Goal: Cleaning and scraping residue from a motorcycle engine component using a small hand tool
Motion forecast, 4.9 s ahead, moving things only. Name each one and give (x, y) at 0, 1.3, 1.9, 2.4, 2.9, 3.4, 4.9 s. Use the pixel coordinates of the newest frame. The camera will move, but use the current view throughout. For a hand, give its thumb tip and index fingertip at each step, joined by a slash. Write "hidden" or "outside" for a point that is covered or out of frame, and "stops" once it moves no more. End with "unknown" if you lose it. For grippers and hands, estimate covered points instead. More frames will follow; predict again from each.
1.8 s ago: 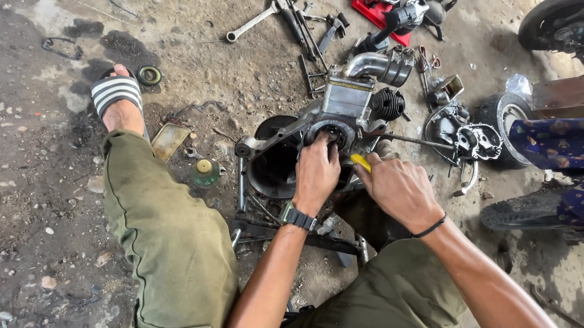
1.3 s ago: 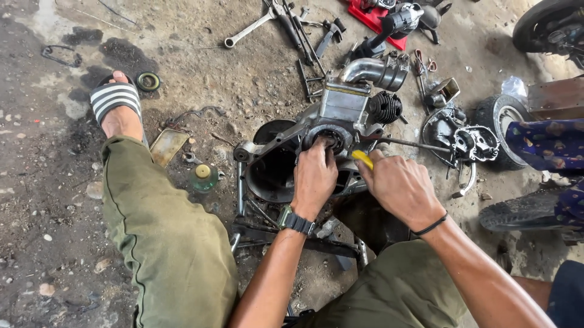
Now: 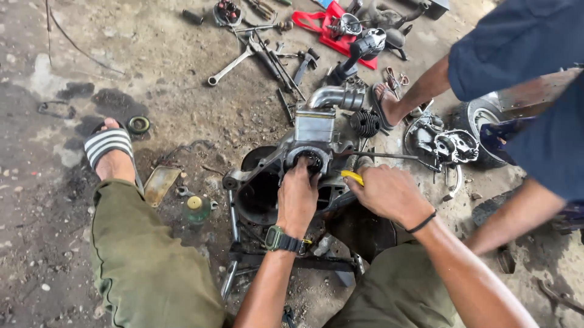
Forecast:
yellow utility knife: (354, 179) (349, 188) (345, 188) (348, 190) (343, 192) (332, 186) (336, 177)
metal engine crankcase with intake pipe: (301, 162) (290, 165) (287, 165) (289, 167) (293, 166) (291, 162) (290, 168)
left hand: (314, 178)/(309, 165) (286, 185)/(279, 174) (296, 207)/(299, 182) (304, 188)/(293, 184) (277, 177)/(268, 174) (298, 186)/(295, 171) (315, 177)/(305, 180)
right hand: (353, 180)/(369, 186) (344, 189)/(354, 198) (339, 191)/(351, 198) (343, 192)/(350, 198) (339, 196)/(346, 200) (335, 194)/(338, 183) (339, 184)/(343, 179)

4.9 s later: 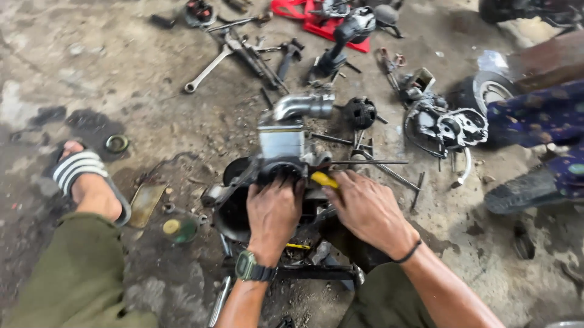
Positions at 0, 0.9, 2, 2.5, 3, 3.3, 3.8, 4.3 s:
metal engine crankcase with intake pipe: (276, 173) (289, 170) (294, 169) (294, 167) (286, 168) (283, 158) (275, 157) (277, 159)
left hand: (302, 182)/(293, 185) (312, 180)/(304, 186) (319, 179)/(308, 189) (318, 177)/(307, 187) (305, 175)/(297, 172) (311, 188)/(293, 162) (309, 190)/(293, 159) (301, 203)/(292, 166)
right hand: (328, 189)/(334, 181) (329, 180)/(338, 188) (330, 182)/(346, 176) (325, 177)/(341, 176) (330, 187)/(343, 182) (330, 189)/(346, 188) (326, 189)/(339, 185) (325, 189)/(339, 184)

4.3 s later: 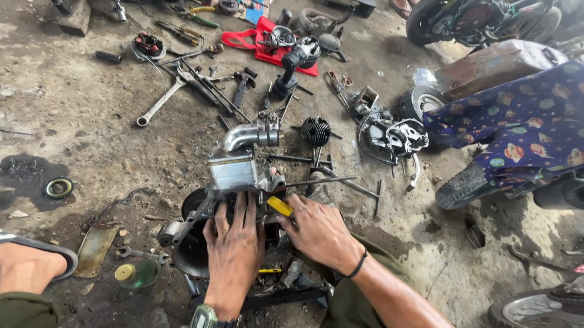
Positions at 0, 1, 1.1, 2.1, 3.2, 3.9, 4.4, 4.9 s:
yellow utility knife: (280, 207) (275, 205) (274, 205) (259, 210) (256, 206) (261, 210) (277, 213) (277, 211)
metal engine crankcase with intake pipe: (232, 192) (237, 199) (238, 202) (244, 208) (245, 204) stops
left hand: (262, 232)/(248, 197) (263, 245)/(250, 218) (260, 247)/(251, 223) (237, 242)/(194, 199) (237, 229)/(205, 203) stops
right hand: (282, 216)/(295, 209) (277, 218)/(289, 205) (277, 216)/(288, 203) (257, 217)/(268, 209) (256, 213)/(270, 204) (263, 211)/(270, 205) (283, 216)/(287, 210) (281, 214)/(286, 210)

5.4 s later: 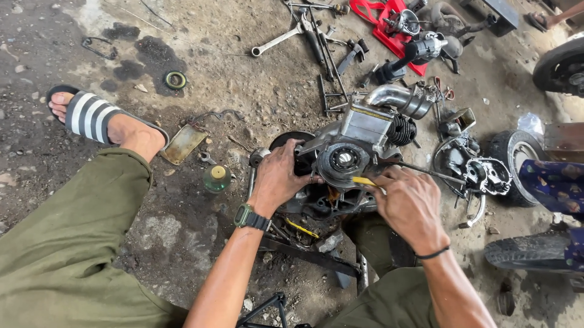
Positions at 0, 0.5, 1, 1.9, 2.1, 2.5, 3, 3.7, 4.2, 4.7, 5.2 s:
yellow utility knife: (366, 182) (364, 182) (367, 182) (388, 184) (390, 186) (399, 195) (395, 175) (368, 168) (370, 164) (368, 164) (364, 161)
right hand: (372, 186)/(373, 186) (372, 187)/(372, 185) (371, 187)/(374, 185) (391, 191)/(396, 181) (394, 191)/(397, 189) (400, 208)/(411, 184) (392, 169)/(398, 159) (365, 168)/(367, 160) (366, 163)/(369, 151) stops

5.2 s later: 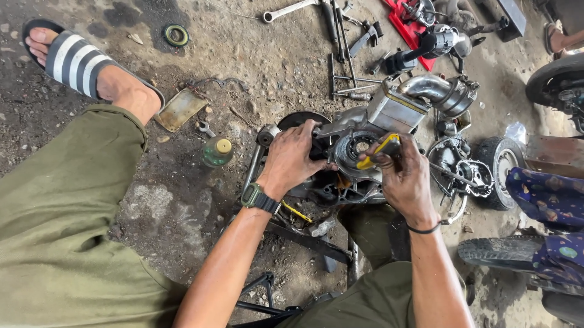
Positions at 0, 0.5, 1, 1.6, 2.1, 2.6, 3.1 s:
yellow utility knife: (379, 151) (377, 152) (445, 185) (490, 175) (484, 178) (423, 164) (381, 147)
metal engine crankcase with intake pipe: (354, 150) (353, 151) (351, 149) (352, 130) (345, 127) (355, 128) (361, 131)
left hand: (333, 165)/(317, 128) (329, 165)/(316, 127) (342, 166)/(310, 106) (392, 161)/(366, 116) (363, 171)/(365, 135) (371, 174)/(362, 154) (388, 139)/(368, 76)
right hand: (377, 152)/(379, 142) (374, 152)/(378, 142) (445, 187)/(460, 175) (483, 198)/(487, 201) (476, 192)/(478, 180) (420, 174)/(420, 166) (377, 155)/(389, 145)

